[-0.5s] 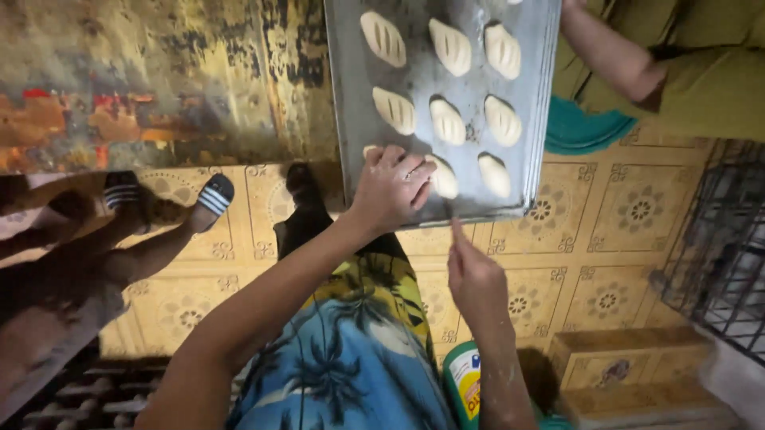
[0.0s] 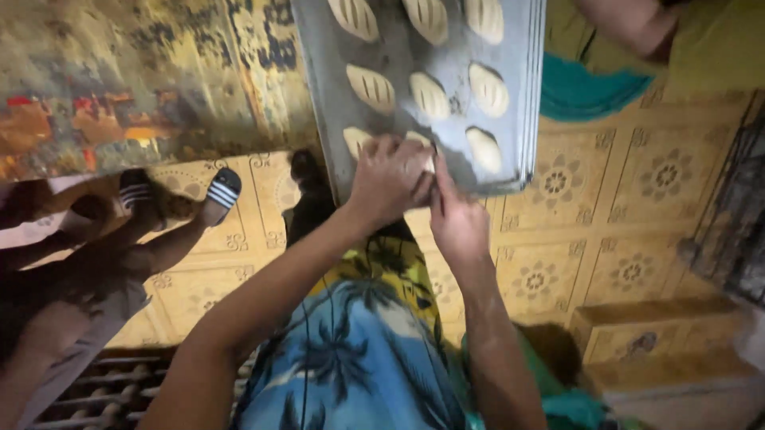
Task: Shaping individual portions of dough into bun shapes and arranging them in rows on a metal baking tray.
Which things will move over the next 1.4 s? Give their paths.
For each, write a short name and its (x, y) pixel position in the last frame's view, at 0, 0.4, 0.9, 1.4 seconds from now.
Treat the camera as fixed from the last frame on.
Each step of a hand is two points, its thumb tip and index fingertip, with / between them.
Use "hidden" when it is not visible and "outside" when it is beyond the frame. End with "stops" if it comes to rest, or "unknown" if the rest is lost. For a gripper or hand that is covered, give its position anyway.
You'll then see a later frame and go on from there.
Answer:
small knife: (435, 153) (489, 135) (499, 185) hidden
left hand: (429, 173)/(428, 154) (473, 162)/(481, 144) (487, 164)/(487, 147) (457, 179)/(466, 144)
right hand: (436, 191)/(435, 158) (483, 178)/(487, 145) (497, 226)/(496, 190) (522, 222)/(521, 214)

